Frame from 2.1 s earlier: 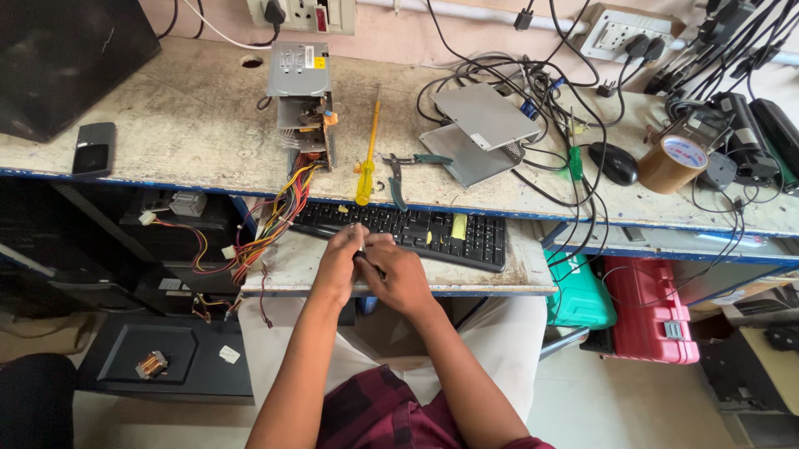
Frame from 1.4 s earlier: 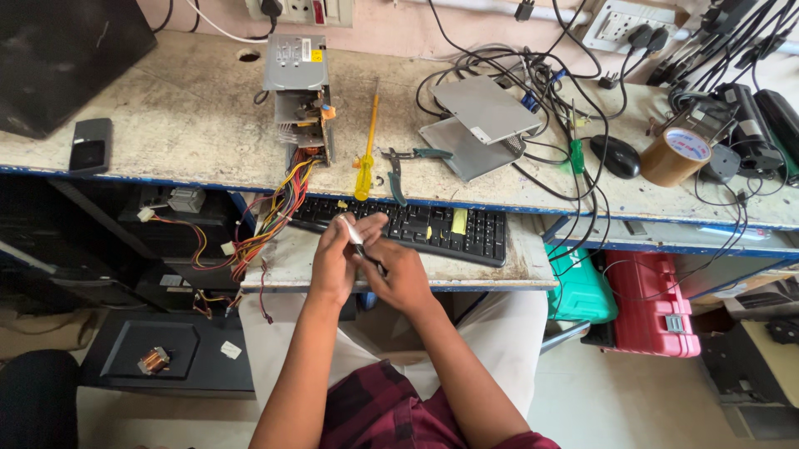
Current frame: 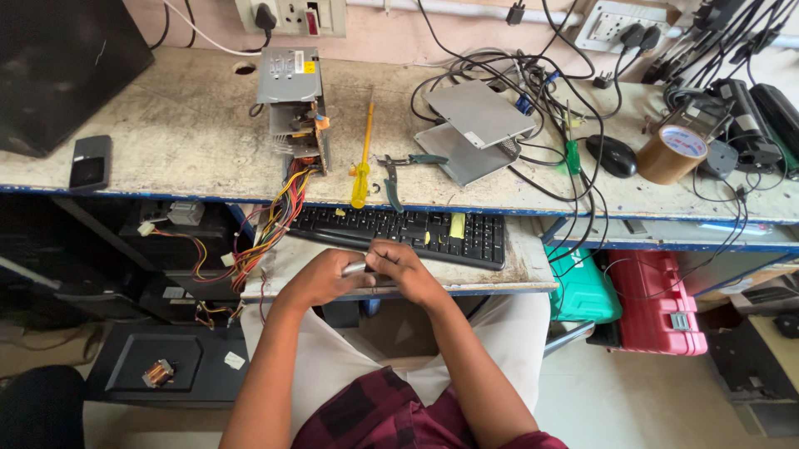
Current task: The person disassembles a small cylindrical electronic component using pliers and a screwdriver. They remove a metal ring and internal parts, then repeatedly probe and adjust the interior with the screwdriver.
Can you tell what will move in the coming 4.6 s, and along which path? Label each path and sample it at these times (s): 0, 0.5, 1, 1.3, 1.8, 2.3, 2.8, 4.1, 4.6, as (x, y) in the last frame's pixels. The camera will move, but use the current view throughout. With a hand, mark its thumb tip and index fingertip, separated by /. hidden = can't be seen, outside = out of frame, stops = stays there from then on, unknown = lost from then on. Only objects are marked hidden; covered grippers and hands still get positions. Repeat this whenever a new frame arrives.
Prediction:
small silver cylindrical capacitor: (355, 268) (337, 258) (341, 247) (329, 261) (334, 251) (335, 255) (340, 246) stops
black plastic capacitor sleeve: (373, 266) (397, 253) (397, 246) (406, 251) hidden hidden hidden hidden hidden
small black disc: hidden (377, 281) (377, 281) (377, 281) (378, 282) (384, 246) (376, 243) stops
left hand: (375, 284)/(373, 270) (355, 269)/(347, 271) (341, 248)/(346, 258) (346, 264)/(340, 270) (334, 241)/(337, 248) (356, 264)/(352, 256) (371, 241)/(371, 237) (371, 244)/(373, 232) (374, 248)/(374, 233)
right hand: (368, 256)/(378, 269) (392, 229)/(393, 243) (387, 243)/(389, 255) (393, 256)/(400, 246) (389, 288)/(373, 271) (387, 246)/(387, 239) (380, 248)/(380, 240) (383, 247)/(385, 230) (382, 248)/(384, 233)

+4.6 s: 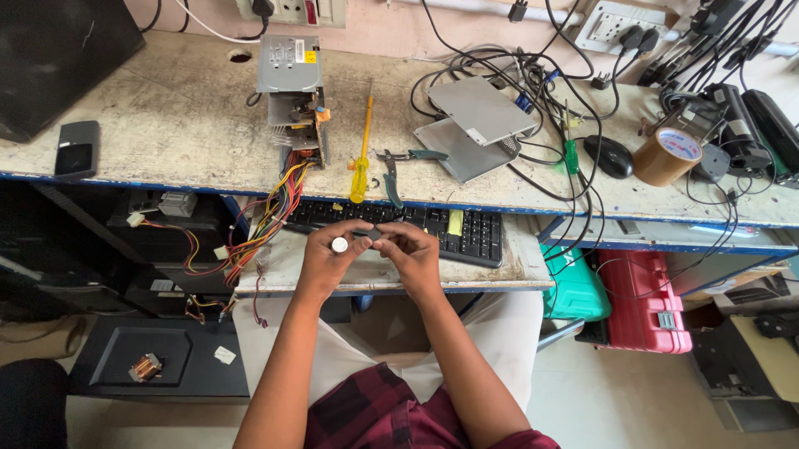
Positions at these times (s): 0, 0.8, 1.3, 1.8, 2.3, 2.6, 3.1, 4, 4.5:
small silver cylindrical capacitor: (338, 244) (345, 238) (336, 227) (373, 236) (376, 239) (379, 239) (372, 233) stops
small black disc: (373, 233) (385, 232) (410, 171) stops
left hand: (370, 243)/(370, 228) (370, 241)/(367, 232) (317, 211)/(345, 221) (367, 241)/(370, 227) (379, 242)/(386, 239) (382, 244)/(382, 232) (377, 241)/(381, 231) (365, 235)/(374, 232) (370, 242)/(378, 231)
right hand: (378, 243)/(380, 229) (389, 229)/(386, 232) (410, 201)/(416, 192) (384, 244)/(387, 229) (392, 240)/(388, 228) (397, 236)/(394, 232) (398, 222)/(393, 224) (409, 223)/(404, 217) (406, 225)/(405, 215)

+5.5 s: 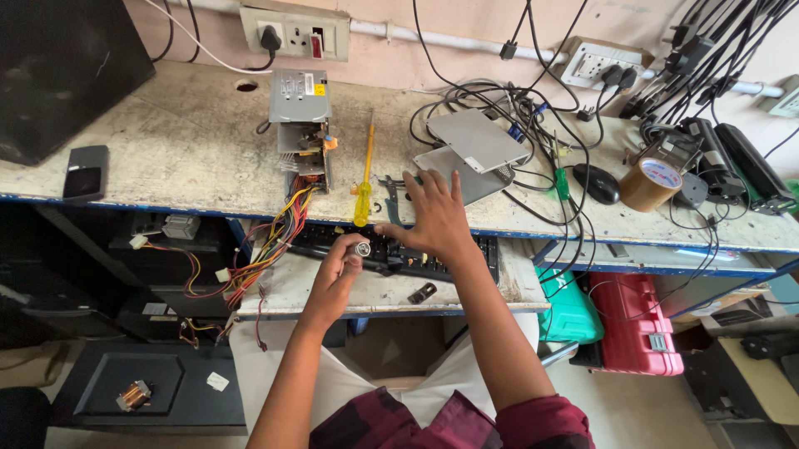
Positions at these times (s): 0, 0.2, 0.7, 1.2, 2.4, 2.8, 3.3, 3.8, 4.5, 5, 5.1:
teal-handled cutting pliers: (395, 193) (399, 191) (391, 255) (391, 257) (375, 255) (381, 270) (377, 274) (377, 284) (382, 277) (373, 272) (373, 272)
left hand: (361, 257)/(367, 244) (350, 252)/(367, 244) (349, 253)/(363, 251) (350, 253)/(364, 255) (345, 250)/(357, 257) (348, 258)/(363, 257) (350, 248)/(363, 253) (352, 255)/(367, 263) (355, 254)/(363, 255) (352, 247)/(355, 247) (350, 248)/(355, 247)
right hand: (377, 230)/(412, 172) (389, 227)/(414, 170) (400, 289)/(386, 238) (398, 271)/(389, 239) (384, 273)/(369, 247) (380, 289)/(363, 270) (383, 268)/(364, 278) (383, 280)/(370, 300) (370, 291)/(381, 309) (363, 287)/(378, 283) (362, 287)/(376, 279)

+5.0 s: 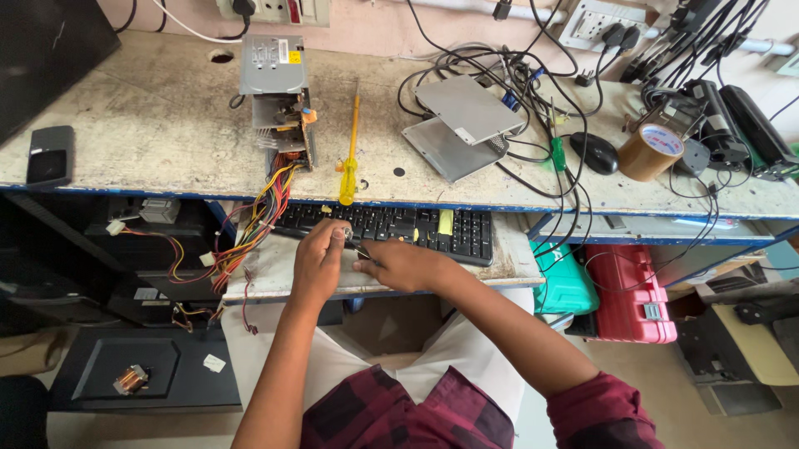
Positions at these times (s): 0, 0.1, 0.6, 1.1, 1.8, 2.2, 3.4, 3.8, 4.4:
small silver cylindrical capacitor: (346, 233) (345, 233) (333, 230) (333, 244) (332, 236) (359, 236) (377, 252) stops
teal-handled cutting pliers: (363, 252) (363, 252) (351, 265) (360, 264) (374, 160) (391, 157) stops
long yellow screwdriver: (352, 148) (352, 148) (352, 148) (352, 148) (352, 148) (352, 148) (442, 155) (435, 164) (439, 173)
left hand: (342, 227)/(346, 226) (340, 227)/(346, 226) (324, 227)/(342, 224) (317, 238)/(342, 248) (328, 244)/(346, 240) (373, 245)/(368, 227) (388, 264)/(390, 243) (388, 264)/(387, 241) (388, 271)/(391, 246)
right hand: (355, 267)/(372, 261) (354, 266)/(369, 258) (349, 280)/(359, 260) (357, 275)/(360, 255) (363, 180)/(373, 151) (385, 165)/(368, 135) (509, 92)/(557, 41) (485, 110)/(521, 58) (483, 132)/(520, 79)

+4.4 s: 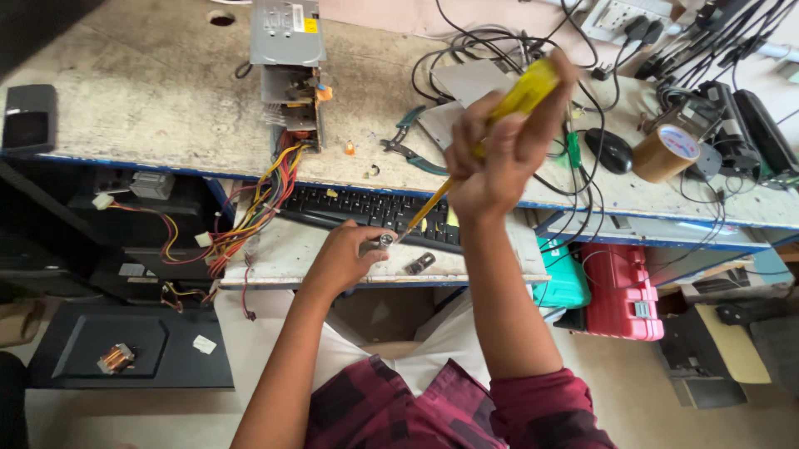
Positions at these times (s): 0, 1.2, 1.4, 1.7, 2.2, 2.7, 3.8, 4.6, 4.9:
small silver cylindrical capacitor: (378, 242) (376, 241) (377, 242) (378, 252) (359, 239) (367, 244) (348, 240) (351, 254) (347, 249)
long yellow screwdriver: (464, 167) (469, 164) (465, 155) (458, 173) (533, 217) (517, 227) (478, 290) (475, 299) (467, 300)
left hand: (389, 260)/(392, 234) (386, 258)/(384, 230) (385, 257)/(385, 230) (378, 261)/(394, 245) (380, 242)/(370, 233) (383, 253)/(374, 236) (388, 244)/(353, 247) (381, 244)/(357, 253) (365, 238)/(354, 247)
right hand: (512, 125)/(553, 70) (528, 109)/(566, 65) (510, 85)/(554, 50) (505, 71)/(524, 86) (685, 170)/(693, 192) (663, 188)/(660, 206) (529, 326)/(521, 302) (534, 335)/(524, 314) (526, 341)/(508, 311)

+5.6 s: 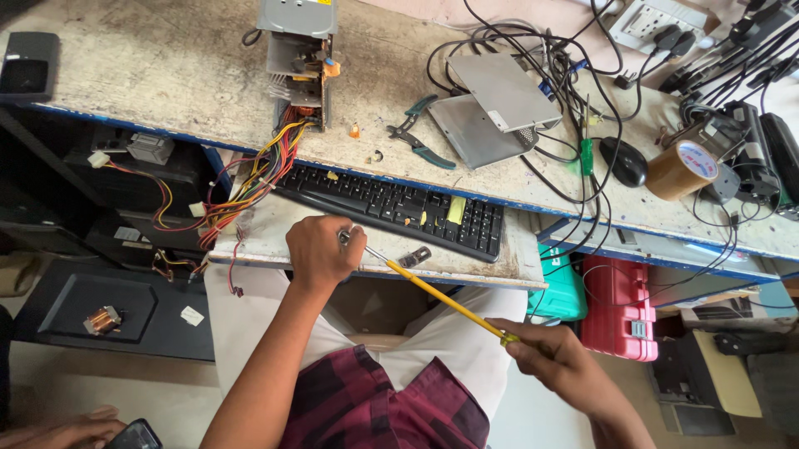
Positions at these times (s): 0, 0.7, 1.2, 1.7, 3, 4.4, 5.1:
small silver cylindrical capacitor: (345, 236) (342, 232) (342, 227) (343, 226) (338, 236) (328, 246) (333, 248)
long yellow screwdriver: (452, 303) (443, 303) (433, 309) (445, 297) (464, 283) (479, 287) (475, 292)
left hand: (360, 230)/(350, 232) (355, 226)/(348, 224) (355, 220)/(349, 219) (355, 221)/(351, 228) (316, 215)/(337, 244) (309, 220)/(321, 255) (318, 221)/(326, 254)
right hand: (507, 350)/(492, 327) (502, 351)/(490, 338) (483, 372)/(474, 336) (498, 357)/(490, 324) (552, 339)/(515, 297) (547, 319)/(534, 296) (547, 330)/(533, 303)

